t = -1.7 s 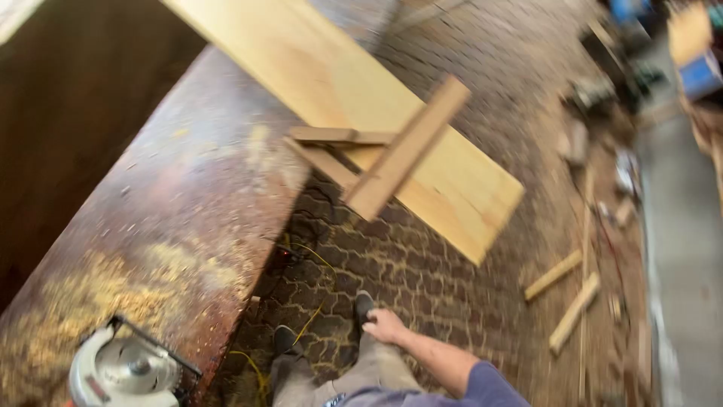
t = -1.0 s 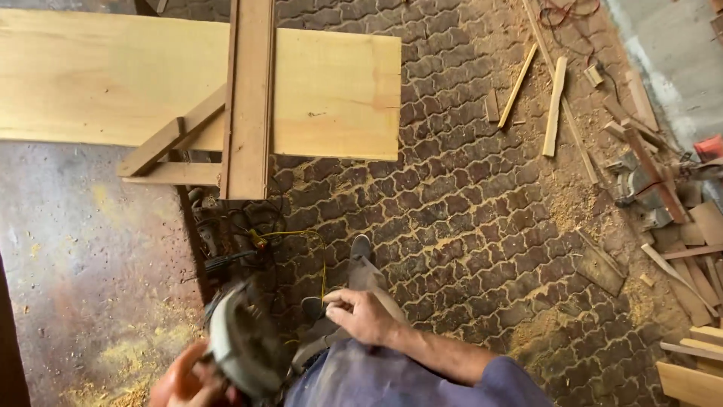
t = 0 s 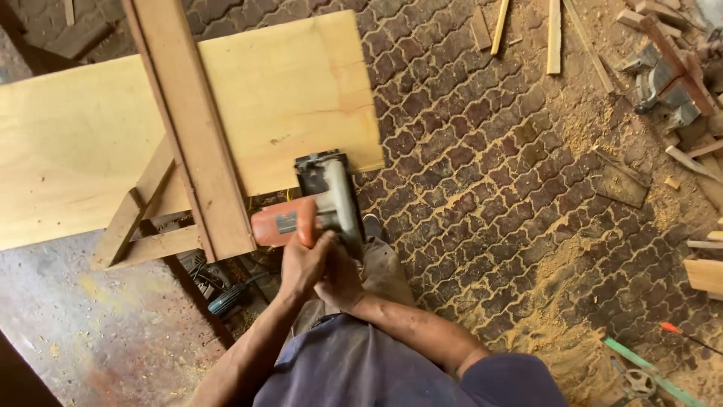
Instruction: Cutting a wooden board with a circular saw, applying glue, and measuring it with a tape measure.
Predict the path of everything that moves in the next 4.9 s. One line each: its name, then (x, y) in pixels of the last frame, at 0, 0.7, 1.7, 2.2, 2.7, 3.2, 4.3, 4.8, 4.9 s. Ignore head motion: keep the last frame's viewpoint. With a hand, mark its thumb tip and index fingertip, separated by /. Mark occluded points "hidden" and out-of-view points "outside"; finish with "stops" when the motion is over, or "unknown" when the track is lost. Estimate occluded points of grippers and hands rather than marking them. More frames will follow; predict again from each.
orange and silver circular saw: (313, 215) (305, 219) (339, 266) (304, 246) (280, 245) (279, 244) (279, 244) (289, 245) (301, 256)
wooden saw guide with diagonal brace: (190, 136) (202, 144) (274, 121) (266, 130) (276, 136) (276, 137) (275, 135) stops
left hand: (326, 236)/(316, 227) (204, 250)/(208, 229) (260, 220)/(270, 202) (238, 207)/(234, 178) (216, 193)/(195, 185) (224, 175)/(207, 169) stops
right hand: (312, 273)/(314, 253) (301, 240)/(313, 231) (341, 281)/(344, 278) (302, 270)/(311, 265) (266, 275)/(283, 265) (261, 275)/(278, 265) (260, 275)/(279, 263) (277, 279)/(290, 272) (298, 283)/(306, 277)

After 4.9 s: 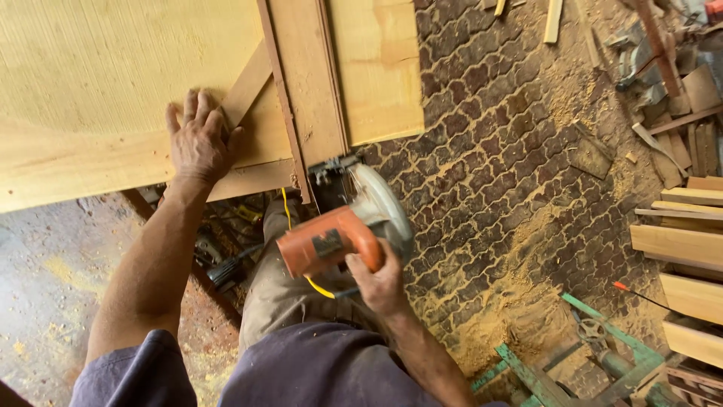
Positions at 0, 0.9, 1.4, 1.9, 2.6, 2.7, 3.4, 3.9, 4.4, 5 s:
orange and silver circular saw: (350, 230) (417, 316) (411, 312) (408, 313) (408, 300) (409, 299) (412, 282) (370, 232) (346, 218) (350, 215)
wooden saw guide with diagonal brace: (299, 79) (301, 78) (301, 79) (272, 80) (325, 76) (324, 74) (319, 81) (319, 79) (322, 75) (318, 70)
left hand: (240, 128)/(218, 122) (244, 126)/(221, 129) (241, 137)/(222, 145) (217, 151)/(198, 164) (259, 130)/(248, 137) (258, 130)/(247, 138) (260, 123)/(234, 112) (261, 117)/(238, 119) (264, 119)/(232, 108) (261, 119)/(234, 116)
right hand: (350, 260)/(356, 252) (417, 321)/(423, 318) (408, 321)/(414, 316) (405, 322)/(411, 320) (405, 308)/(410, 306) (404, 305)/(410, 302) (409, 293)/(411, 287) (364, 261)/(370, 257) (332, 247)/(349, 238) (331, 242)/(345, 243)

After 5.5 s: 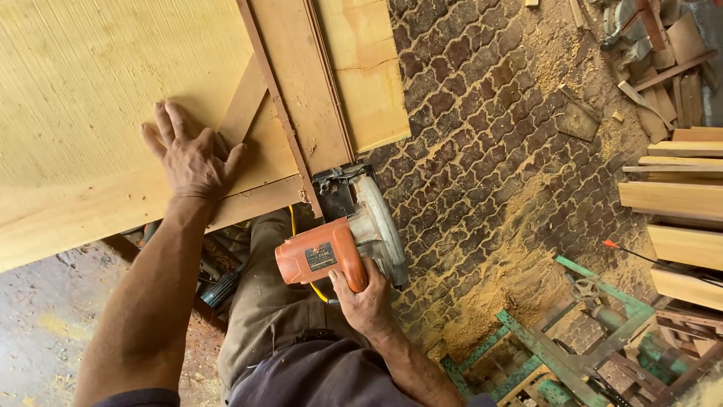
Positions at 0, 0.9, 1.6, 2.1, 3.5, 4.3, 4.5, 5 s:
orange and silver circular saw: (345, 241) (325, 190) (313, 160) (302, 138) (278, 76) (254, 16) (249, 4) outside
wooden saw guide with diagonal brace: (297, 90) (298, 85) (292, 72) (288, 57) (277, 45) (277, 74) (278, 96) (279, 89)
left hand: (241, 150)/(211, 152) (241, 149)/(212, 143) (240, 148)/(212, 144) (240, 149)/(216, 148) (238, 148)/(211, 141) (234, 143)/(210, 143) (234, 144)/(210, 138) (232, 141)/(206, 131)
right hand: (332, 274)/(347, 273) (314, 222)/(328, 217) (302, 194)/(316, 192) (292, 168)/(305, 169) (264, 100)/(283, 95) (233, 33)/(252, 30) (228, 22)/(248, 20) outside/(239, 0)

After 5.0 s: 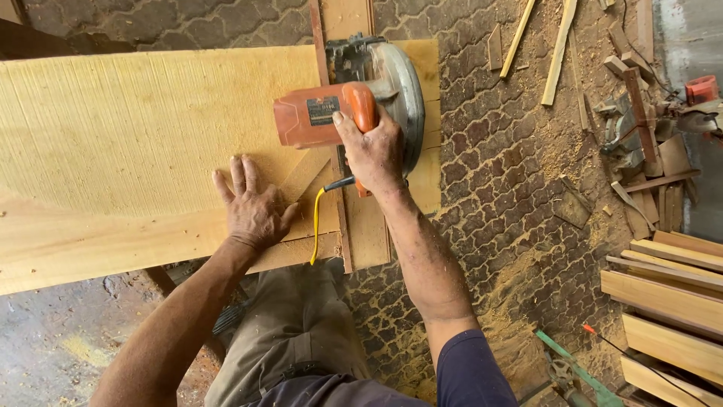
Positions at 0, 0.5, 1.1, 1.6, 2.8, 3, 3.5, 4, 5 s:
orange and silver circular saw: (356, 107) (351, 76) (343, 55) (325, 33) (466, 338) (455, 350) (444, 330) (447, 332) (395, 288)
wooden saw guide with diagonal brace: (345, 170) (346, 168) (348, 160) (346, 137) (354, 157) (355, 161) (350, 163) (352, 152) (347, 132)
left hand: (295, 208)/(272, 193) (294, 206)/(272, 198) (294, 205)/(270, 196) (295, 202)/(271, 190) (289, 195)/(263, 188) (291, 186)/(254, 162) (291, 191)/(257, 165) (289, 211)/(260, 184) (293, 85)/(252, 47)
right hand: (338, 117)/(347, 118) (335, 81)/(344, 81) (327, 46)/(336, 54) outside/(338, 34) (470, 336)/(468, 338) (458, 350)/(456, 348) (448, 346)/(446, 338) (453, 350)/(452, 340) (387, 326)/(395, 318)

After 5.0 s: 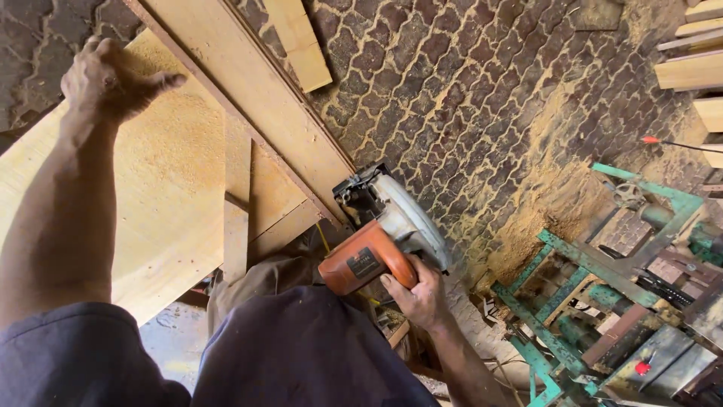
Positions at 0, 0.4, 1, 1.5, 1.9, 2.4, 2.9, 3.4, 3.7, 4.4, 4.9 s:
orange and silver circular saw: (382, 237) (366, 234) (362, 237) (361, 237) (359, 236) (357, 227) (342, 206) (329, 189) (305, 167) (289, 157) (264, 133)
wooden saw guide with diagonal brace: (260, 102) (260, 102) (247, 88) (250, 98) (252, 99) (252, 95) (251, 91) (241, 78) (230, 65) (229, 69) (222, 59)
left hand: (184, 85)/(121, 68) (200, 101)/(129, 43) (157, 25)/(135, 55) (157, 27)/(142, 46) (157, 25)/(137, 40) (154, 25)/(140, 53) (148, 29)/(126, 64) (148, 22)/(118, 66) (153, 25)/(130, 62) (158, 28)/(136, 61) (159, 25)/(137, 57)
right hand: (386, 277)/(393, 264) (364, 278)/(373, 262) (356, 277)/(369, 261) (356, 277)/(369, 263) (354, 277)/(368, 267) (354, 270)/(366, 258) (337, 255)/(349, 240) (324, 237)/(336, 222) (300, 213)/(314, 200) (289, 205)/(303, 193) (260, 180)/(278, 170)

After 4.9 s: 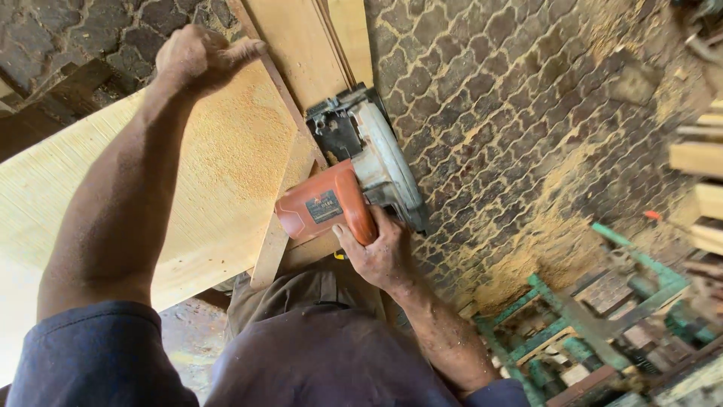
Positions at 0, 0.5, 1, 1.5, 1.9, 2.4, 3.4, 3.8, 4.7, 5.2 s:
orange and silver circular saw: (350, 183) (392, 237) (392, 250) (377, 225) (365, 211) (350, 186) (323, 140) (271, 57) outside (535, 198)
wooden saw guide with diagonal brace: (313, 90) (351, 123) (344, 126) (342, 117) (323, 110) (309, 84) (303, 125) stops
left hand: (263, 48)/(229, 67) (259, 44)/(218, 75) (252, 49)/(210, 80) (262, 48)/(235, 71) (262, 49)/(227, 76) (263, 47)/(238, 69) (223, 100)/(198, 61) (227, 102)/(205, 78) (219, 99)/(198, 90) (222, 105)/(178, 90)
right hand: (338, 228)/(355, 220) (374, 284)/(387, 272) (379, 302)/(394, 293) (365, 273)/(379, 261) (357, 257)/(371, 248) (343, 229)/(355, 219) (315, 179)/(329, 175) (266, 94)/(282, 93) outside (551, 199)/(547, 202)

